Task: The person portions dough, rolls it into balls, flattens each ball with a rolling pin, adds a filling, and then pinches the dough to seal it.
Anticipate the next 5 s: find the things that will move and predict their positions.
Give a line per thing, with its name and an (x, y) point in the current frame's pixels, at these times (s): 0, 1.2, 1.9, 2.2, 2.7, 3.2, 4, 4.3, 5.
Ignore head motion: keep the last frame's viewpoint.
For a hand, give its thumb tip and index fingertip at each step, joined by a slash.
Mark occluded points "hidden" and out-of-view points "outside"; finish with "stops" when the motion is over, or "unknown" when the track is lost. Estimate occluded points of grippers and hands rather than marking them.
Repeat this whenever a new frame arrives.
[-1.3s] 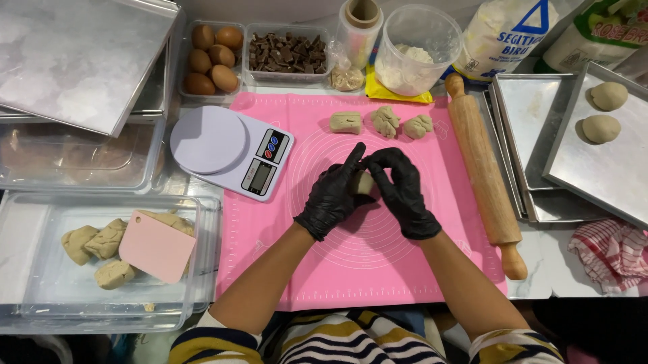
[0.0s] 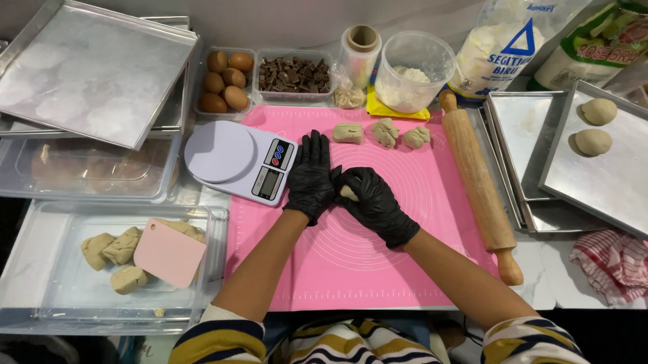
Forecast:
beige dough ball: (349, 192) (346, 192) (358, 183) (356, 190) (354, 190) (357, 188) (331, 186) (338, 177) (332, 188)
left hand: (341, 166)/(325, 137) (333, 167)/(326, 139) (348, 162)/(351, 146) (363, 186)/(366, 179) (361, 187)/(360, 179) (369, 193)/(368, 151) (344, 160)/(341, 170) (363, 170)/(358, 161) (336, 156)/(342, 174)
right hand: (335, 198)/(338, 179) (336, 203)/(337, 185) (336, 201)/(348, 161) (341, 197)/(346, 172) (337, 196)/(343, 170) (351, 192)/(352, 174) (331, 211)/(343, 156) (336, 210)/(355, 154) (359, 188)/(364, 151)

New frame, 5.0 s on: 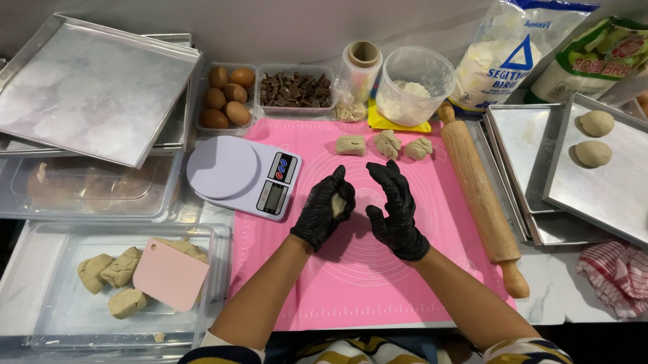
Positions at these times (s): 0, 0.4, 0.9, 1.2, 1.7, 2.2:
beige dough ball: (338, 205) (361, 213) (377, 207) (376, 200) (371, 201) (364, 202)
left hand: (342, 173)/(349, 191) (352, 159)/(379, 172) (373, 203)/(373, 196) (370, 193)/(370, 191) (319, 167)/(322, 146) (373, 198)/(376, 192)
right hand: (368, 207)/(373, 168) (347, 208)/(346, 188) (354, 204)/(368, 190) (359, 196)/(369, 188) (346, 208)/(357, 203) (347, 214)/(353, 184)

